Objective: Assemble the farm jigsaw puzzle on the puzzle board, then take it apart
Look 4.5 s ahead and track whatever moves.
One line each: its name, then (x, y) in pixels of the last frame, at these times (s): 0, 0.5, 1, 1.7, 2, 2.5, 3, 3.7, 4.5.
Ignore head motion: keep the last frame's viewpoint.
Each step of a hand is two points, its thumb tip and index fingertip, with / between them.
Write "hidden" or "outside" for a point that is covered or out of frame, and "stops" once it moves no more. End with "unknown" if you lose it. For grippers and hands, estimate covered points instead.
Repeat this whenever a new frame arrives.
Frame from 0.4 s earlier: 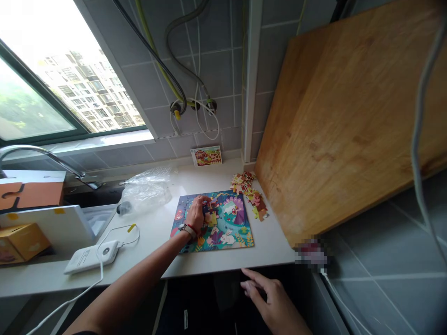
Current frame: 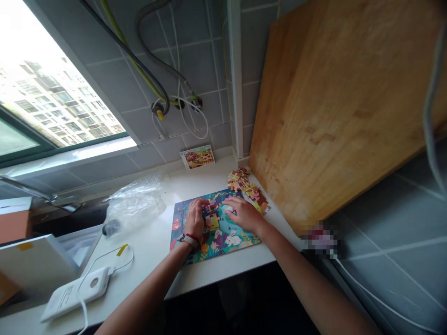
left hand: (199, 203)/(210, 206) (221, 212)/(222, 210) (223, 215)/(225, 208) (223, 214)/(224, 208) (221, 214)/(223, 208) (220, 214)/(224, 211) (221, 213)/(225, 213) (222, 215)/(225, 216) (200, 203)/(205, 201)
right hand: (227, 211)/(220, 204) (226, 210)/(221, 203) (234, 211)/(227, 208) (290, 257)/(281, 248) (290, 257)/(280, 248) (287, 256)/(277, 249) (282, 246)/(272, 241) (268, 255)/(259, 249) (225, 199)/(220, 192)

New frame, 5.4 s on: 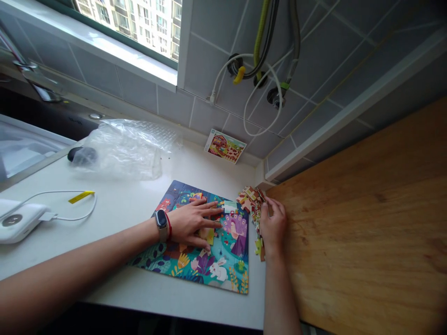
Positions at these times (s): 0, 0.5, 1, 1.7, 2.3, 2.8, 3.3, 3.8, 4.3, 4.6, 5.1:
red and white striped puzzle piece: hidden hidden hidden (265, 202) (227, 209) (222, 216) (220, 220) (220, 220) (220, 220) (220, 219) hidden
pale green puzzle piece: hidden hidden hidden hidden hidden hidden (263, 198) (220, 213) (208, 217) (206, 211) hidden
left hand: (210, 249)/(224, 229) (211, 239)/(207, 232) (213, 223)/(214, 217) (213, 223)/(212, 219) (212, 221)/(213, 219) (212, 226)/(219, 219) (212, 230)/(216, 224) (218, 220)/(217, 216) (207, 206)/(213, 206) (205, 207)/(210, 203) (212, 234)/(230, 221)
right hand: (263, 203)/(262, 196) (244, 207)/(251, 196) (244, 207)/(246, 199) (264, 201)/(265, 199) (236, 208)/(235, 204) (250, 206)/(256, 199) (259, 202)/(263, 195) (218, 221)/(219, 204) (224, 214)/(227, 206) (229, 209)/(229, 212) (236, 207)/(234, 210)

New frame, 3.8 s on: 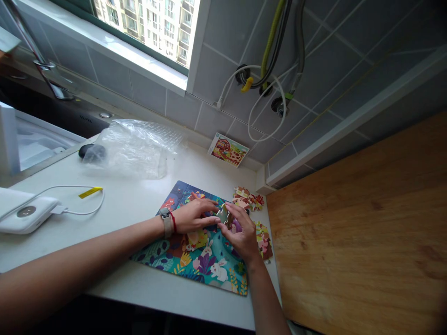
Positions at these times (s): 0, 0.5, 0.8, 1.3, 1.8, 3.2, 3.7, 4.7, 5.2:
pale green puzzle piece: (223, 214) (211, 217) (209, 211) hidden hidden hidden hidden hidden hidden
left hand: (221, 221)/(220, 218) (211, 207)/(216, 208) (209, 208)/(213, 204) (215, 234)/(232, 223) (219, 230)/(216, 227) (214, 225)/(214, 224) (214, 244)/(217, 237) (214, 251)/(218, 244) (219, 228)/(221, 226)
right hand: (221, 222)/(223, 206) (227, 215)/(230, 208) (231, 211)/(231, 214) (238, 209)/(236, 212) (226, 236)/(225, 229) (228, 243)/(233, 260) (230, 247)/(229, 252) (234, 250)/(227, 259) (217, 271)/(217, 241)

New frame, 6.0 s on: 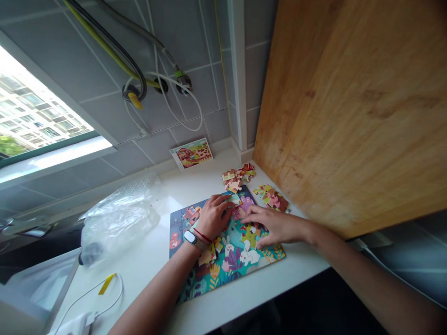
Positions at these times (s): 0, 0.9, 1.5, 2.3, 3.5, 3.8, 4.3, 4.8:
yellow-green puzzle piece: (251, 234) (243, 215) (242, 213) (241, 209) (215, 212) stops
cream and brown puzzle piece: hidden hidden hidden hidden hidden (224, 181) (193, 189) (193, 189)
left hand: (231, 209)/(235, 206) (236, 213)/(241, 209) (238, 217)/(243, 214) (244, 224)/(243, 212) (238, 216)/(240, 214) (237, 213)/(237, 215) (235, 212)/(237, 213) (232, 209)/(236, 201)
right hand: (255, 249)/(240, 226) (246, 224)/(243, 216) (249, 219)/(245, 222) (251, 214)/(246, 218) (227, 191)/(225, 172) (222, 187)/(219, 179) (238, 171)/(236, 169) (236, 188)/(232, 178)

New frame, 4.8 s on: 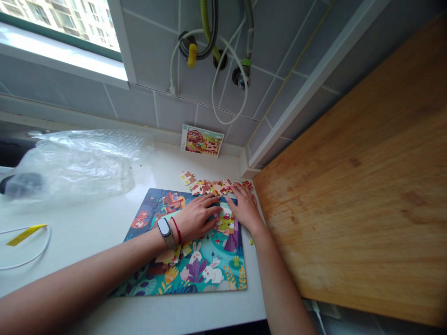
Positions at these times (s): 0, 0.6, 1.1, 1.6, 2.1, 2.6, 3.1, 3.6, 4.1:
pale green puzzle piece: hidden hidden hidden (174, 223) (174, 223) (174, 223) (172, 236) (176, 241) (176, 241)
red and orange puzzle piece: hidden hidden (250, 185) (218, 199) (197, 199) (171, 193) (174, 197) (179, 208) (188, 212)
left hand: (218, 218)/(223, 211) (219, 219)/(223, 212) (216, 213)/(220, 206) (205, 176)/(213, 182) (196, 195)/(196, 193) (168, 184)/(168, 183) (168, 196)/(170, 196) (175, 209)/(179, 209) (178, 213)/(181, 211)
right hand: (228, 198)/(228, 186) (231, 195)/(231, 185) (248, 182)/(248, 180) (224, 191)/(222, 188) (211, 200)/(212, 190) (183, 234)/(178, 216) (175, 242)/(175, 238) (187, 223)/(178, 207) (198, 211)/(193, 210)

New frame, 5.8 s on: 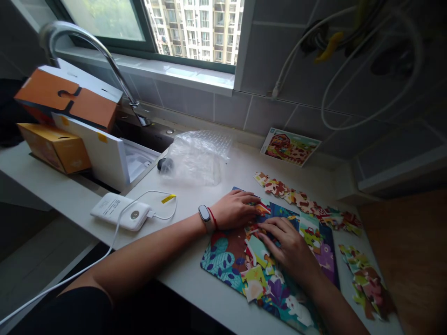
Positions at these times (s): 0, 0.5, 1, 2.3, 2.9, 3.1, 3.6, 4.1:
red and white striped puzzle piece: (257, 228) (257, 228) (257, 228) (259, 225) (271, 220) (272, 214) (276, 210) (282, 211)
left hand: (257, 218)/(262, 215) (254, 212)/(258, 209) (252, 211)/(258, 209) (254, 211)/(258, 209) (253, 210)/(258, 210) (253, 211)/(258, 209) (254, 210)/(257, 206) (255, 213)/(259, 212)
right hand: (262, 232)/(256, 228) (266, 235)/(254, 224) (268, 230)/(257, 222) (265, 233)/(264, 230) (274, 225)/(270, 212) (274, 222)/(273, 206) (281, 215)/(279, 211) (284, 215)/(279, 207)

